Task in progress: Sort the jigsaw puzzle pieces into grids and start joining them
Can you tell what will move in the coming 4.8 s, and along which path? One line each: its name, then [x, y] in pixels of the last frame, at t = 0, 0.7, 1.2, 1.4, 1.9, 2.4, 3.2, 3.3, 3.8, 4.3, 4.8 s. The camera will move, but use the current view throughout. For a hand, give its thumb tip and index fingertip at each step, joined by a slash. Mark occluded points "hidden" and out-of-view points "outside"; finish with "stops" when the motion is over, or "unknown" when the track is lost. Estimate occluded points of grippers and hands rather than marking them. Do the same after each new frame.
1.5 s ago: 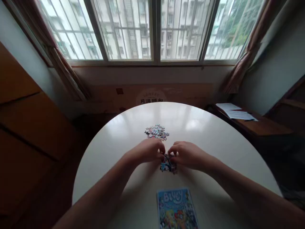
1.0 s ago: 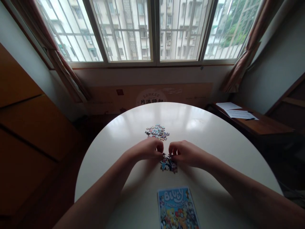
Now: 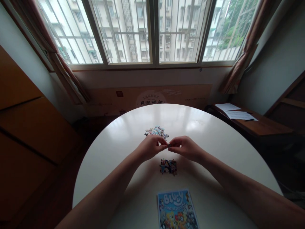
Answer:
single jigsaw piece: [169, 146] [169, 145] [172, 141] [171, 143] hidden hidden hidden hidden hidden hidden hidden
left hand: [167, 147]/[168, 147] [159, 136]/[158, 142] [147, 138]/[145, 141] [147, 137]/[144, 140] [146, 142]/[145, 143] [164, 163]/[165, 158] [162, 164]/[164, 160] [162, 163]/[166, 162] [165, 162]/[166, 162] [160, 156]/[166, 160] [164, 163]/[167, 165]
right hand: [168, 150]/[167, 149] [170, 146]/[170, 145] [173, 140]/[171, 140] [173, 139]/[171, 138] [171, 144]/[166, 141] [175, 162]/[174, 157] [176, 165]/[173, 163] [177, 164]/[172, 164] [175, 164]/[171, 164] [174, 161]/[171, 160] [175, 164]/[171, 163]

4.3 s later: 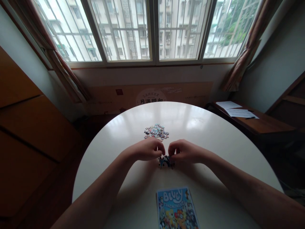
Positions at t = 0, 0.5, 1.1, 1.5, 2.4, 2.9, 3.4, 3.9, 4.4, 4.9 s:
single jigsaw piece: hidden hidden hidden [167, 155] [159, 147] [157, 149] [157, 149] [157, 146] hidden hidden
single jigsaw piece: hidden hidden hidden [170, 155] [169, 146] [169, 143] [167, 141] hidden hidden hidden
left hand: [159, 154]/[165, 158] [163, 161]/[166, 162] [165, 163]/[165, 163] [168, 157]/[166, 157] [158, 147]/[158, 149] [150, 142]/[155, 142] [147, 149]/[147, 150] [153, 145]/[158, 146] [154, 149]/[160, 150] [162, 161]/[162, 162]
right hand: [173, 159]/[170, 158] [174, 162]/[170, 161] [174, 164]/[171, 162] [172, 158]/[169, 154] [171, 146]/[169, 145] [172, 147]/[169, 150] [179, 150]/[175, 156] [180, 145]/[171, 149] [174, 164]/[172, 163] [176, 164]/[173, 160]

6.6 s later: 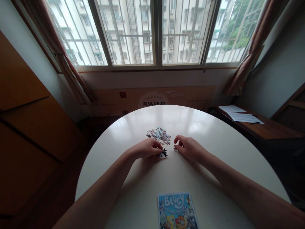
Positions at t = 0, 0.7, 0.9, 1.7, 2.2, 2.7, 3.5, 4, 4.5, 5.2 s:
joined jigsaw section: [163, 153] [163, 153] [163, 154] [162, 154] [165, 147] [166, 145] [161, 148] [161, 149] [165, 151] [166, 149]
single jigsaw piece: [175, 149] [178, 151] [181, 152] [170, 147] hidden hidden hidden hidden hidden hidden
left hand: [163, 154]/[162, 154] [162, 153]/[162, 155] [162, 153]/[162, 154] [162, 153]/[162, 155] [167, 148]/[165, 149] [169, 145]/[164, 147] [163, 148]/[165, 148] [165, 150]/[163, 148] [168, 153]/[165, 149] [167, 151]/[162, 147]
right hand: [176, 147]/[174, 144] [181, 151]/[177, 153] [183, 152]/[178, 154] [179, 146]/[172, 146] [167, 150]/[167, 147] [167, 147]/[167, 146] [177, 149]/[173, 149] [178, 147]/[179, 146] [169, 149]/[169, 152] [169, 149]/[169, 152]

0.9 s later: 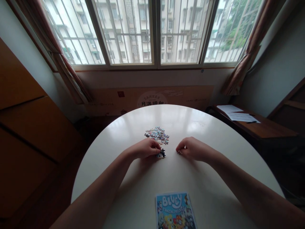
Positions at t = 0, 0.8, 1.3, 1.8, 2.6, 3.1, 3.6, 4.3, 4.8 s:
joined jigsaw section: [161, 153] [161, 153] [163, 147] [164, 144] [159, 147] [159, 149] [163, 151] [164, 149] hidden
single jigsaw piece: [180, 152] [168, 147] hidden hidden hidden hidden hidden hidden hidden
left hand: [160, 153]/[160, 154] [160, 153]/[160, 155] [165, 147]/[163, 149] [167, 144]/[163, 147] [162, 147]/[163, 147] [163, 150]/[162, 148] [166, 152]/[163, 149] [165, 151]/[161, 147] [154, 152]/[153, 150]
right hand: [181, 152]/[176, 154] [177, 145]/[171, 146] [165, 150]/[165, 147] [165, 147]/[165, 146] [175, 149]/[171, 149] [176, 146]/[178, 145] [167, 149]/[167, 152] [167, 149]/[168, 151] [171, 154]/[170, 156]

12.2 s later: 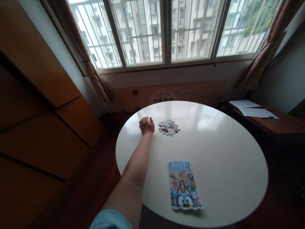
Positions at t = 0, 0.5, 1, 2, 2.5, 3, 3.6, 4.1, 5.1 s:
left hand: [150, 118]/[150, 118] [150, 119]/[150, 119] [158, 121]/[157, 120] [166, 127]/[167, 121] [167, 130]/[168, 123] [173, 131]/[170, 122] [179, 125]/[179, 121] [165, 125]/[164, 120] [169, 121]/[170, 118]

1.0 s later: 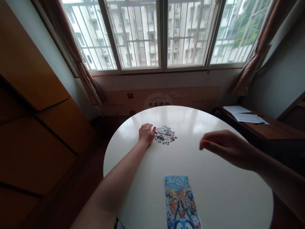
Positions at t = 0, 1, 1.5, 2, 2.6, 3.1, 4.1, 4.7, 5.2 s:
pile of loose jigsaw pieces: [165, 135] [164, 135] [166, 132] [166, 132] [165, 130] [163, 132] [169, 132] [166, 131] [170, 130]
left hand: [154, 128]/[153, 126] [163, 135]/[163, 128] [164, 137]/[164, 130] [170, 139]/[167, 129] [176, 132]/[176, 128] [161, 132]/[160, 126] [166, 127]/[167, 124] [183, 139]/[183, 130] [161, 129]/[161, 124]

